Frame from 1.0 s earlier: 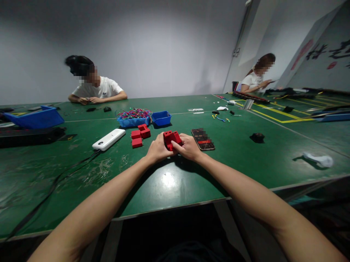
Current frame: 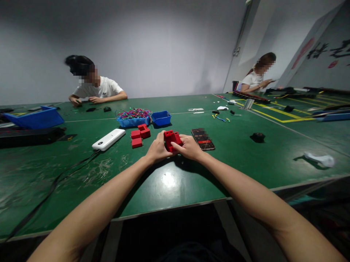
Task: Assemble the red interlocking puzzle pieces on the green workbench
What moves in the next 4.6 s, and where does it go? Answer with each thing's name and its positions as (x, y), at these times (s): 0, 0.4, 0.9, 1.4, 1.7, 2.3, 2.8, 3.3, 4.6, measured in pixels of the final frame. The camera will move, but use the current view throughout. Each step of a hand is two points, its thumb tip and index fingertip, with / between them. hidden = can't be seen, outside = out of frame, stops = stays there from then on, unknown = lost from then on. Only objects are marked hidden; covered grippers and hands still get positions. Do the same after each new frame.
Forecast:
flat red puzzle piece: (137, 143) (137, 143) (137, 143) (137, 143) (137, 143) (134, 143) (148, 142) (162, 141) (185, 134)
left hand: (176, 151)/(168, 131) (176, 151)/(172, 133) (176, 153)/(172, 130) (175, 153)/(171, 130) (176, 152)/(169, 143) (159, 143)/(151, 140) (154, 141)/(145, 142) (167, 146)/(166, 141) (176, 155)/(172, 132)
right hand: (173, 144)/(175, 150) (171, 146)/(174, 151) (172, 140)/(175, 146) (172, 142)/(177, 149) (171, 143)/(181, 147) (172, 142)/(181, 147) (172, 142)/(182, 148) (172, 142)/(182, 147) (178, 144)/(181, 135)

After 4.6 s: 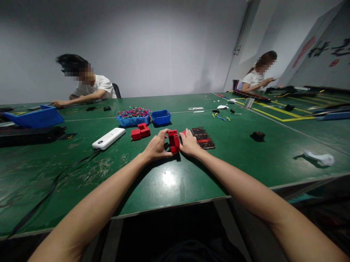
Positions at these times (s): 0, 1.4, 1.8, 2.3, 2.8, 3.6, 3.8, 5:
right hand: (177, 143)/(180, 134) (178, 140)/(181, 133) (176, 134)/(180, 132) (181, 130)/(181, 129) (181, 135)/(180, 129) (181, 139)/(180, 131) (182, 139)/(180, 134) (187, 125)/(176, 133)

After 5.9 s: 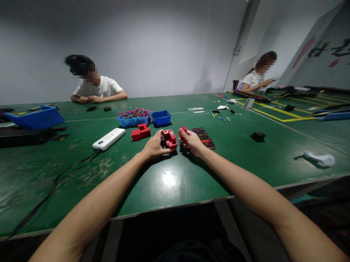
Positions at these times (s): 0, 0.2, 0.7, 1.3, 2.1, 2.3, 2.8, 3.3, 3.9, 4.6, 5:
red interlocking block assembly: (170, 140) (170, 140) (170, 139) (170, 139) (170, 139) (169, 139) (164, 135) (168, 136) (168, 136) (172, 136) (173, 138)
flat red puzzle piece: (183, 133) (183, 132) (184, 132) (182, 135) (182, 134) (181, 136) (173, 139) stops
left hand: (173, 150)/(167, 132) (174, 150)/(167, 132) (174, 150)/(167, 132) (174, 150)/(167, 132) (174, 150)/(167, 132) (174, 148)/(166, 135) (171, 145)/(161, 130) (171, 147)/(167, 128) (172, 147)/(169, 127) stops
right hand: (178, 129)/(180, 133) (178, 131)/(179, 134) (179, 139)/(178, 128) (182, 140)/(180, 133) (177, 137)/(181, 133) (179, 139)/(182, 130) (174, 148)/(167, 134) (176, 147)/(169, 140) (176, 146)/(169, 137) (174, 146)/(172, 130) (173, 151)/(173, 126)

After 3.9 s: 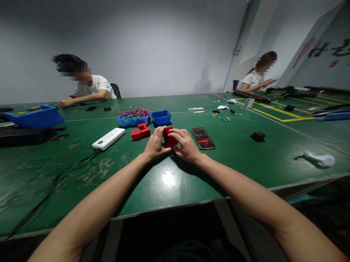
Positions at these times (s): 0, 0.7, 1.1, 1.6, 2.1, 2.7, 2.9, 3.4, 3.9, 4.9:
red interlocking block assembly: (168, 135) (171, 136) (172, 138) (173, 141) stops
left hand: (172, 147)/(168, 127) (173, 148)/(170, 127) (173, 150)/(170, 126) (171, 158)/(170, 131) (169, 133)/(169, 132) (170, 138)/(168, 130) (170, 138)/(168, 130) (172, 137)/(174, 134) (173, 137)/(175, 135) (172, 138)/(174, 139)
right hand: (175, 146)/(168, 137) (174, 146)/(171, 130) (172, 151)/(172, 126) (171, 153)/(170, 131) (171, 154)/(170, 133) (170, 142)/(171, 130) (170, 141)/(173, 130) (169, 146)/(169, 129) stops

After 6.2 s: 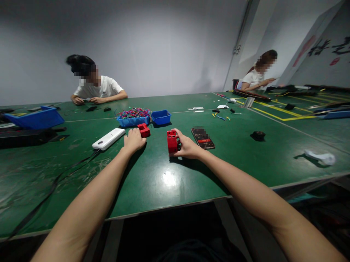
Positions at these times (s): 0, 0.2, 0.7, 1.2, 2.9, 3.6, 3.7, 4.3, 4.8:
red interlocking block assembly: (172, 142) (172, 142) (172, 142) (172, 144) (170, 139) (168, 138) (169, 138) (167, 136) (167, 140)
flat red puzzle piece: hidden hidden hidden (164, 141) (180, 141) (179, 142) (179, 142) (177, 144) (178, 144)
left hand: (144, 138)/(140, 132) (140, 138)/(138, 134) (150, 143)/(151, 146) (167, 146)/(166, 136) (178, 151)/(170, 129) (175, 149)/(169, 127) (176, 150)/(170, 128) (174, 143)/(167, 129) (166, 132)/(169, 131)
right hand: (171, 157)/(170, 130) (171, 157)/(170, 130) (171, 157)/(170, 129) (172, 158)/(169, 129) (176, 150)/(174, 133) (176, 148)/(175, 138) (176, 149)/(176, 139) (176, 136)/(177, 142) (170, 142)/(171, 145)

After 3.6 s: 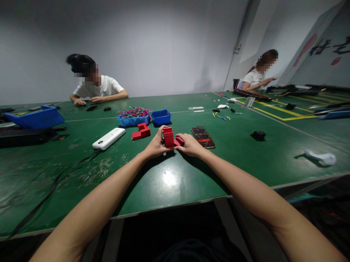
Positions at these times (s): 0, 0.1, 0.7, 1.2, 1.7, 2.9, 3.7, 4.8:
red interlocking block assembly: (168, 138) (169, 137) (167, 136) (167, 140) (170, 136) (170, 135) (167, 141) (180, 129)
left hand: (175, 149)/(169, 127) (176, 150)/(170, 127) (175, 143)/(167, 129) (166, 131)/(169, 131) (169, 134)/(169, 128) (172, 140)/(170, 129) unknown
right hand: (176, 148)/(176, 137) (176, 148)/(176, 139) (177, 136)/(177, 141) (170, 142)/(171, 145) (169, 149)/(167, 134) (172, 149)/(169, 138) (170, 154)/(168, 129) (178, 135)/(182, 121)

